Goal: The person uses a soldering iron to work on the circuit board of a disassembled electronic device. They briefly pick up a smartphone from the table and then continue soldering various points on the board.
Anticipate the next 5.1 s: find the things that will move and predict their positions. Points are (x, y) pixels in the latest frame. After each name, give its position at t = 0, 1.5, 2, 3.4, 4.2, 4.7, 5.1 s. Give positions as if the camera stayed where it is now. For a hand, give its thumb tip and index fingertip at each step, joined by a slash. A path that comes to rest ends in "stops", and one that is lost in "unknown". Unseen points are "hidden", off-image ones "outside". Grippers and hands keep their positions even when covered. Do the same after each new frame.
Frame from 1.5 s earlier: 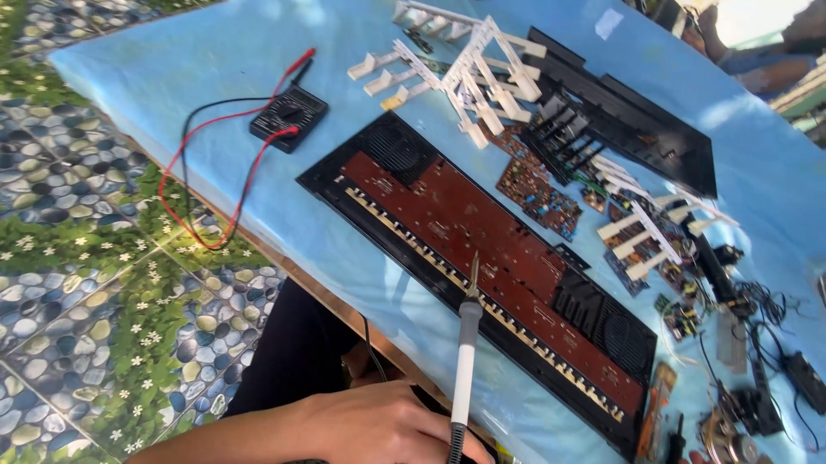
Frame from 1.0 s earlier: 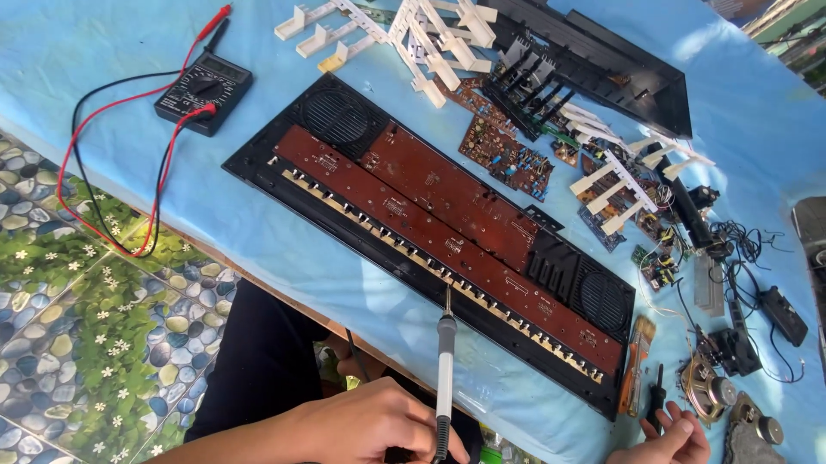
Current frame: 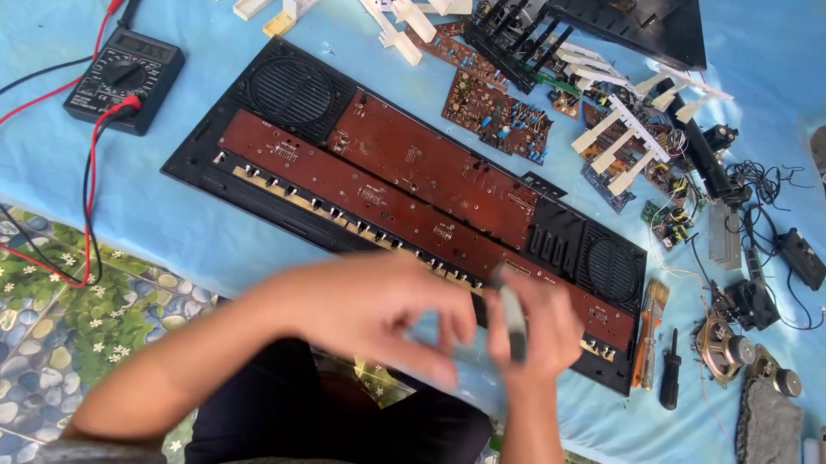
white and grey corded soldering iron: (512, 320) (533, 234) (529, 230) (537, 224) (538, 227) stops
left hand: (445, 391)/(456, 349) (296, 291)/(308, 269) (360, 285)/(385, 255) (320, 267)/(322, 277) stops
right hand: (496, 293)/(504, 276) (531, 207)/(549, 192) (503, 234)/(497, 233) (514, 233)/(499, 218) (517, 236)/(500, 219) stops

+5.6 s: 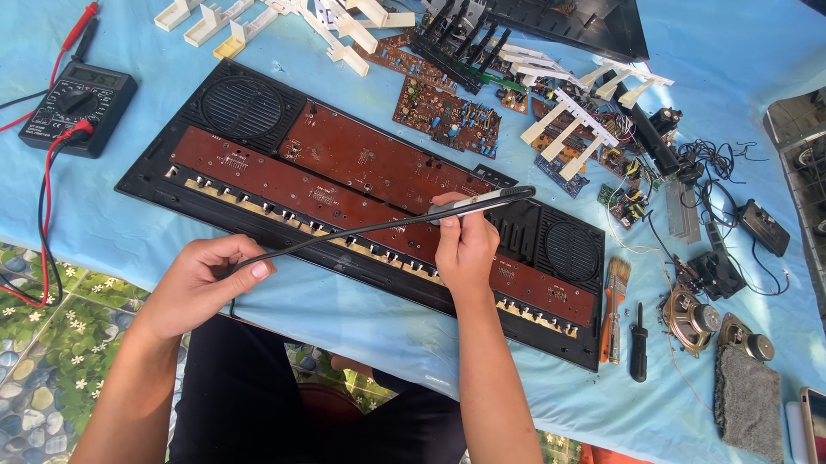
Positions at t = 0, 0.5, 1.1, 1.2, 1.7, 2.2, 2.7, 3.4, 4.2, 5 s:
white and grey corded soldering iron: (472, 204) (473, 204) (473, 203) (473, 205) (457, 211) (453, 211) (452, 210) (452, 211) (451, 211) (460, 216)
right hand: (450, 215)/(437, 203) (451, 213)/(438, 202) (450, 214)/(438, 202) (450, 215)/(438, 202) (433, 214)/(420, 201) (428, 213)/(416, 200) (429, 214)/(416, 201) (427, 214)/(415, 201) (426, 215)/(414, 202) (434, 222)/(424, 216)

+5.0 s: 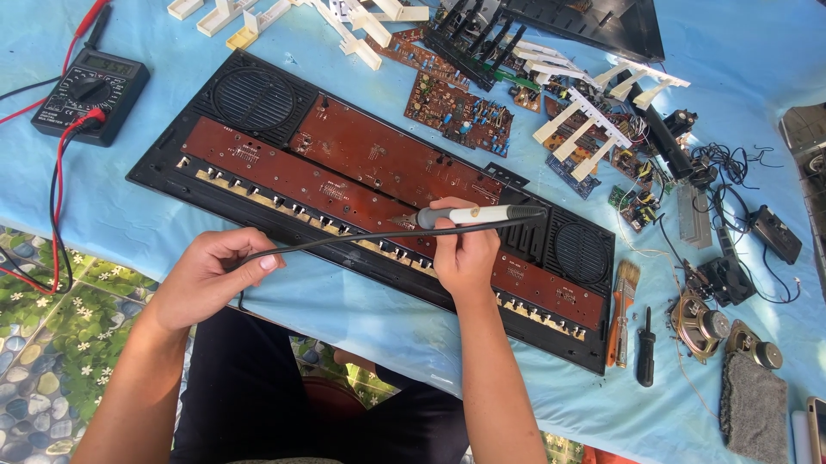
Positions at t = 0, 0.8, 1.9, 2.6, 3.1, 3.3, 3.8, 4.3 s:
white and grey corded soldering iron: (472, 215) (467, 212) (500, 200) (501, 199) (501, 198) (501, 198) (516, 203) (509, 199)
left hand: (274, 259)/(279, 269) (273, 258)/(279, 269) (280, 271)/(267, 285) (280, 270)/(266, 285) (280, 270)/(266, 286) (278, 269)/(250, 286) stops
right hand: (447, 220)/(436, 214) (444, 221)/(431, 218) (483, 212)/(466, 208) (483, 213)/(466, 209) (481, 211)/(464, 208) (480, 218)/(467, 210) (498, 218)/(488, 220) (491, 217)/(480, 220)

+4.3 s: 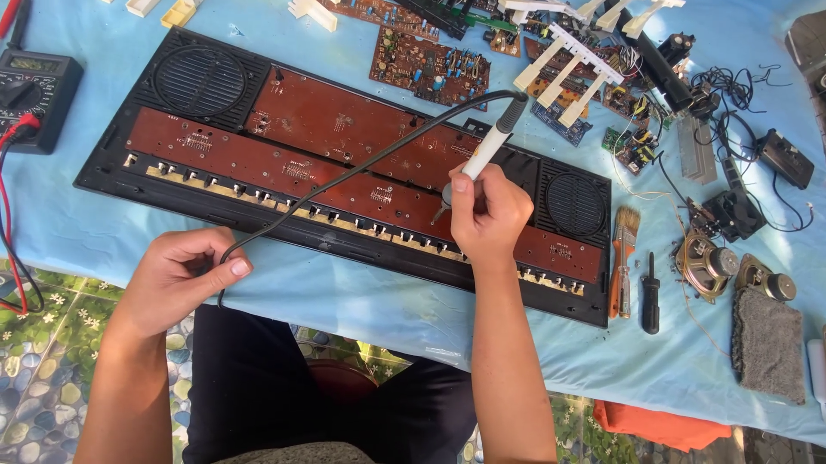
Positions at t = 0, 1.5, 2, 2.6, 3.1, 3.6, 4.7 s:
white and grey corded soldering iron: (483, 155) (505, 153) (506, 154) (505, 156) (505, 154) stops
left hand: (245, 263)/(225, 280) (254, 279)/(243, 283) (254, 279)/(241, 284) (253, 279)/(243, 283) (252, 280)/(241, 283) (252, 281)/(240, 284) (252, 280)/(230, 287)
right hand: (465, 176)/(455, 182) (487, 171)/(477, 170) (487, 172)/(477, 170) (485, 174)/(476, 170) (484, 172)/(475, 170) (486, 172)/(476, 170) (490, 173)/(478, 185)

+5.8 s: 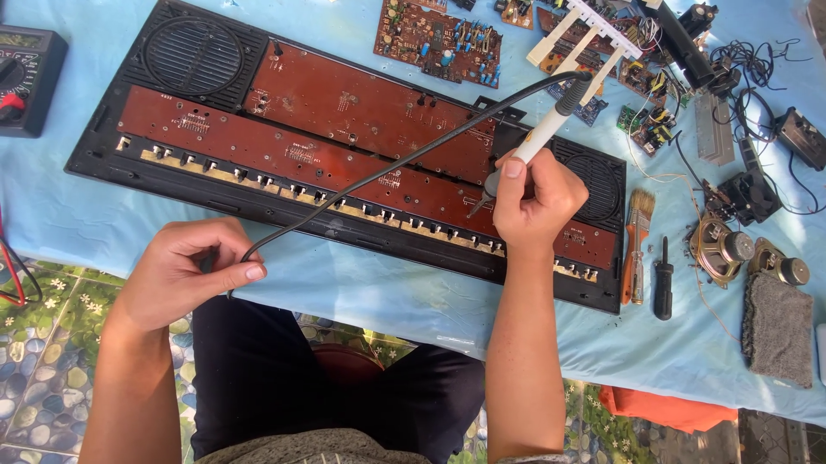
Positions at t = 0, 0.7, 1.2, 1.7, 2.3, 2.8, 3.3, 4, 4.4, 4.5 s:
white and grey corded soldering iron: (534, 139) (542, 138) (541, 133) (536, 140) (574, 169) (578, 174) (579, 187) (526, 133) (541, 139) (560, 151)
left hand: (261, 272)/(247, 274) (259, 271)/(249, 273) (264, 272)/(252, 270) (267, 270)/(258, 274) (280, 290)/(274, 292) (285, 289)/(277, 292) (287, 281)/(279, 286) (280, 278)/(274, 281) (278, 278)/(284, 278) (284, 286)/(282, 293)
right hand: (518, 161)/(501, 168) (531, 157)/(527, 187) (528, 156)/(519, 175) (525, 160)/(514, 182) (553, 185)/(530, 189) (560, 190)/(533, 188) (557, 202)/(533, 196) (501, 187)/(522, 174) (506, 187)/(524, 177) (531, 194)/(547, 188)

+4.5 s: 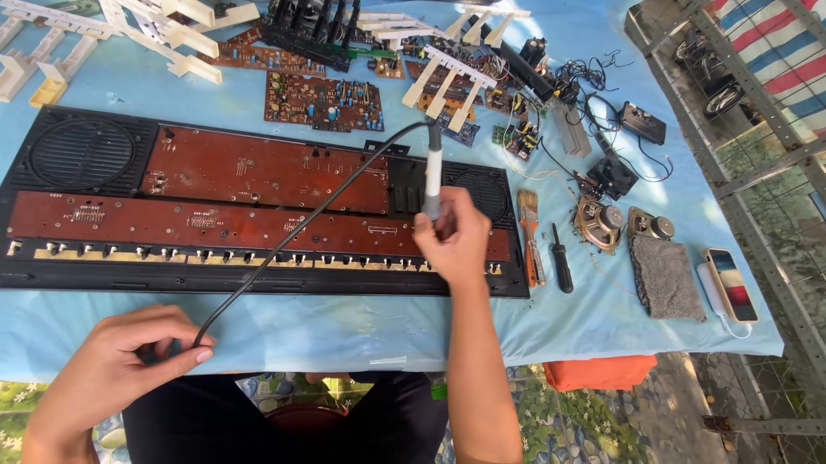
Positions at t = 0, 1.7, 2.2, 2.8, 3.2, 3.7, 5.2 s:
white and grey corded soldering iron: (432, 175) (445, 196) (419, 187) (427, 186) (432, 184) (452, 188) (471, 176)
right hand: (420, 215)/(432, 207) (421, 221)/(432, 204) (408, 214)/(414, 202) (412, 213)/(412, 206) (413, 214)/(417, 213) (429, 214)/(421, 203) (453, 211)/(439, 216)

